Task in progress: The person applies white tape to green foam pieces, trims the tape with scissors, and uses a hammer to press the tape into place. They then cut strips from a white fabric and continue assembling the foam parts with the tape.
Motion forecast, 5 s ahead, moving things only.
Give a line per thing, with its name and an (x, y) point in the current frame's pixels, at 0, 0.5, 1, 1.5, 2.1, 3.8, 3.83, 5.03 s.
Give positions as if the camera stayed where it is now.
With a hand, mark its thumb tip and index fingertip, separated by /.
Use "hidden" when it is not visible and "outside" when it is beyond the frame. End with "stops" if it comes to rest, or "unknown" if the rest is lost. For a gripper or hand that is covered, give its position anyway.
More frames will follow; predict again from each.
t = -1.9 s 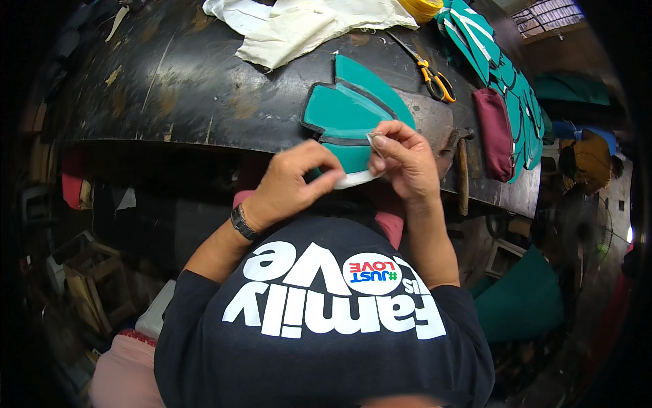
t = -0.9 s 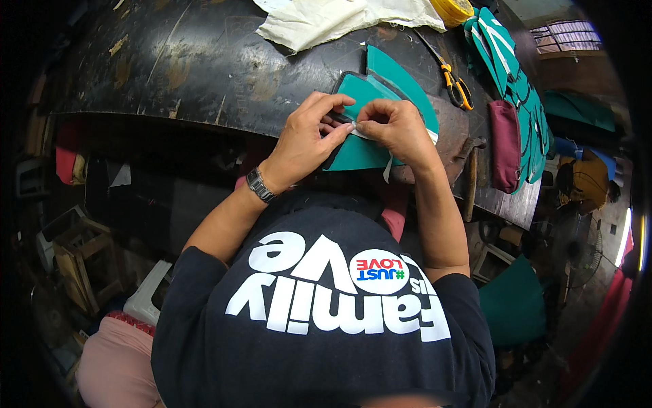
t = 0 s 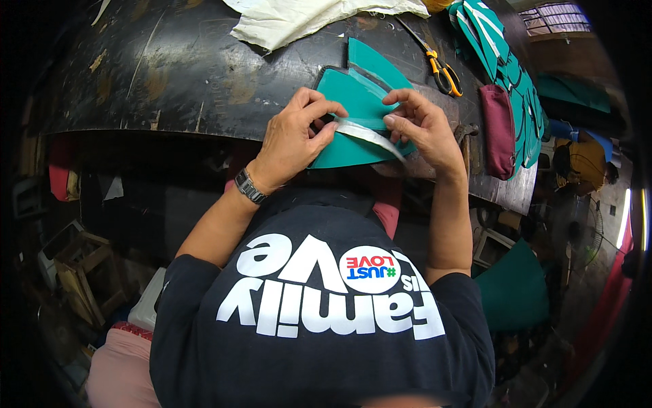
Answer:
green foam piece: (363, 104) (368, 104) (363, 104) (364, 104) (368, 102) (371, 98) (371, 98) (372, 93)
short white tape strip: (371, 136) (363, 134) (363, 131) (361, 130) (382, 131) (388, 127) (388, 127) (398, 123)
left hand: (332, 127)/(340, 113) (332, 127)/(338, 116) (332, 128)/(338, 119) (331, 128)/(338, 118) (339, 156)/(370, 132) (364, 153)/(396, 126) (364, 153)/(396, 126) (382, 143)/(397, 119)
right hand: (382, 128)/(383, 105) (366, 157)/(366, 113) (373, 135)/(369, 110) (374, 132)/(373, 110) (397, 138)/(401, 108) (411, 125)/(426, 103) (411, 124)/(426, 103) (385, 146)/(409, 117)

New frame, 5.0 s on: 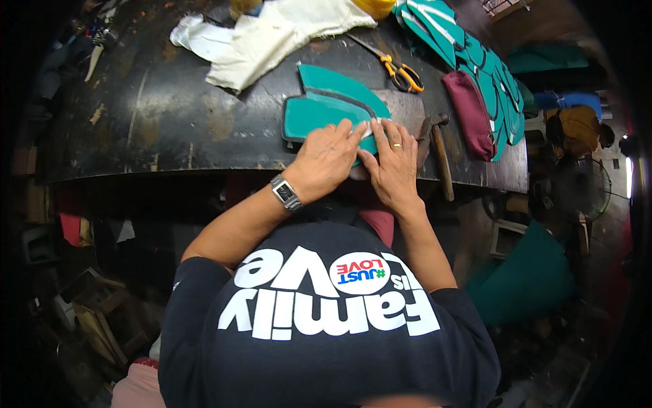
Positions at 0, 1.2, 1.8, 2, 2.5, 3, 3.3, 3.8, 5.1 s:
large white fabric sheet: (275, 37) (287, 25) (257, 50) (250, 66) (276, 88) (304, 104) (292, 106) (325, 112) (364, 134)
yellow and black scissors: (391, 66) (391, 66) (391, 66) (391, 66) (391, 66) (392, 62) (394, 60) (424, 149) (391, 271)
left hand: (353, 152)/(362, 126) (223, 71)/(209, 54) (210, 133)/(198, 107) (211, 149)/(195, 116) (273, 204)/(274, 164) (310, 256)/(334, 222) (244, 183)/(240, 165) (287, 198)/(277, 162) (335, 228)/(338, 193)
right hand: (359, 154)/(374, 123) (378, 112)/(380, 96) (298, 90)/(301, 52) (298, 79)/(307, 45) (330, 57)/(347, 32) (406, 73)/(408, 67) (409, 69)/(410, 64) (413, 172)/(415, 160) (392, 292)/(390, 277)

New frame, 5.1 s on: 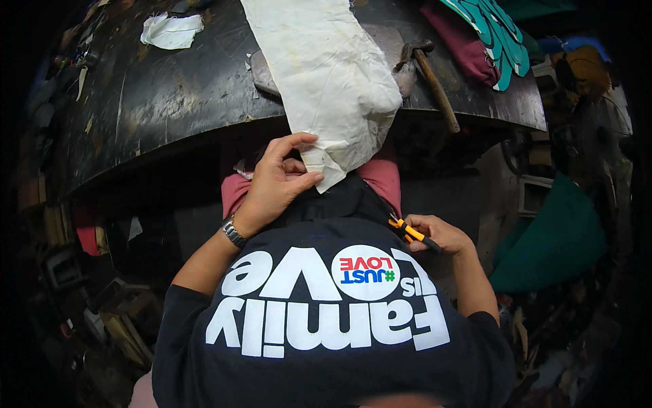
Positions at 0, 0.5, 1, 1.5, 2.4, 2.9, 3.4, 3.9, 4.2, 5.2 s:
large white fabric sheet: (331, 66) (344, 61) (350, 67) (352, 72) (347, 75) (343, 69) (335, 63) (334, 59) (338, 61) (334, 56)
yellow and black scissors: (401, 226) (407, 228) (406, 219) (401, 212) (395, 203) (394, 202) (390, 198) (386, 194) (378, 186) (364, 168)
left hand: (321, 177)/(318, 137) (348, 169)/(368, 137) (371, 174)/(375, 111) (369, 179)/(370, 111) (367, 172)/(353, 102) (360, 159)/(350, 104) (332, 139)/(328, 141) (345, 145)/(336, 91) (353, 159)/(339, 97) (346, 142)/(322, 81)
right hand: (406, 252)/(403, 236) (412, 257)/(400, 231) (410, 245)/(403, 231) (400, 241)/(398, 225) (396, 232)/(398, 224) (392, 230)/(399, 224) (390, 226)/(400, 219) (386, 224)/(396, 217) (383, 216)/(385, 211) (369, 193)/(373, 194)

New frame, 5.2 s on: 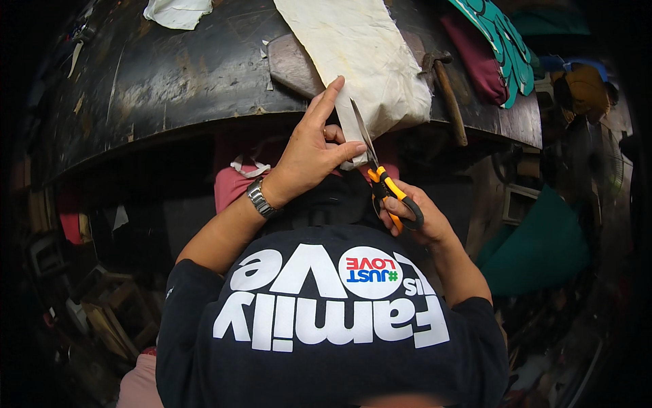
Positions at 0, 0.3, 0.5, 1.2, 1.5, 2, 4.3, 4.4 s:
large white fabric sheet: (357, 56) (359, 56) (356, 50) (354, 51) (351, 43) (347, 35) (319, 11) (320, 11)
yellow and black scissors: (379, 175) (379, 180) (376, 173) (368, 161) (361, 141) (358, 141) (338, 81) (338, 81)
left hand: (361, 147)/(342, 81) (360, 137)/(348, 90) (351, 121)/(345, 81) (343, 112)/(332, 75) (340, 106)/(323, 55) (326, 86)/(319, 52) (295, 40)/(286, 6) (294, 41)/(286, 6)
right hand: (379, 200)/(380, 200) (379, 205)/(378, 203) (377, 196)/(375, 198) (371, 183)/(372, 189) (366, 160)/(364, 170) (361, 158)/(360, 170) (364, 74)/(350, 134) (366, 74)/(350, 131)

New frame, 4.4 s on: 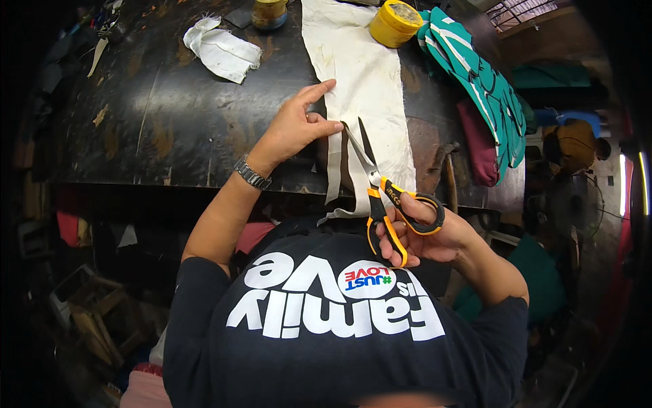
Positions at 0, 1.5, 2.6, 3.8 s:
large white fabric sheet: (365, 100) (376, 112) (373, 106) (369, 96)
yellow and black scissors: (379, 189) (395, 212) (375, 177) (357, 132)
left hand: (339, 128)/(334, 84) (352, 159)/(352, 115) (351, 138)/(340, 101) (341, 108)/(328, 69)
right hand: (401, 190)/(381, 229) (408, 227)/(400, 241) (383, 190)/(385, 213) (368, 129)/(364, 166)

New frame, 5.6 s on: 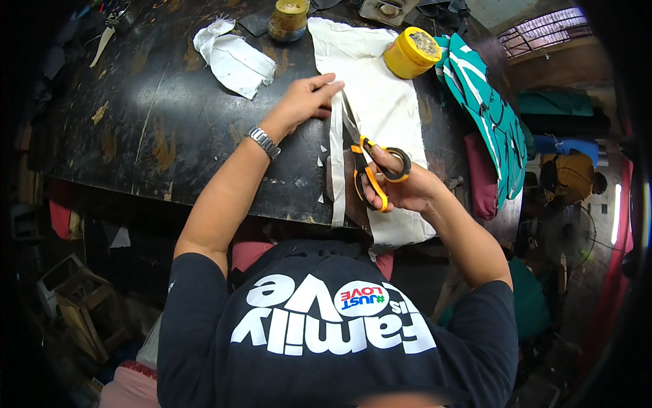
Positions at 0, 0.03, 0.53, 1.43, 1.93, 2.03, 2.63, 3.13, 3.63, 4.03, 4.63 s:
large white fabric sheet: (381, 118) (381, 118) (380, 110) (378, 105) (379, 103) (380, 100) (383, 110) (384, 99) (384, 98) (382, 97) (385, 130)
yellow and black scissors: (362, 147) (363, 149) (368, 127) (352, 107) (352, 106) (354, 102) (362, 115) (342, 85) (342, 84) (343, 83) (341, 68)
left hand: (342, 98)/(334, 77) (341, 91)/(334, 76) (333, 91)/(329, 64) (335, 93)/(327, 61) (329, 59)/(326, 50) (327, 57)/(326, 47) (328, 71)/(329, 43) (332, 70)/(321, 34) (333, 63)/(319, 38) (321, 46)/(321, 35) (330, 56)/(319, 30)
right hand: (374, 143)/(370, 180) (378, 145)/(371, 185) (379, 119)/(381, 163) (361, 104)/(363, 137) (363, 98)/(357, 140) (366, 95)/(361, 138) (372, 109)/(374, 153) (350, 77)/(349, 115) (346, 82)/(352, 113) (353, 74)/(357, 113) (348, 58)/(351, 97)

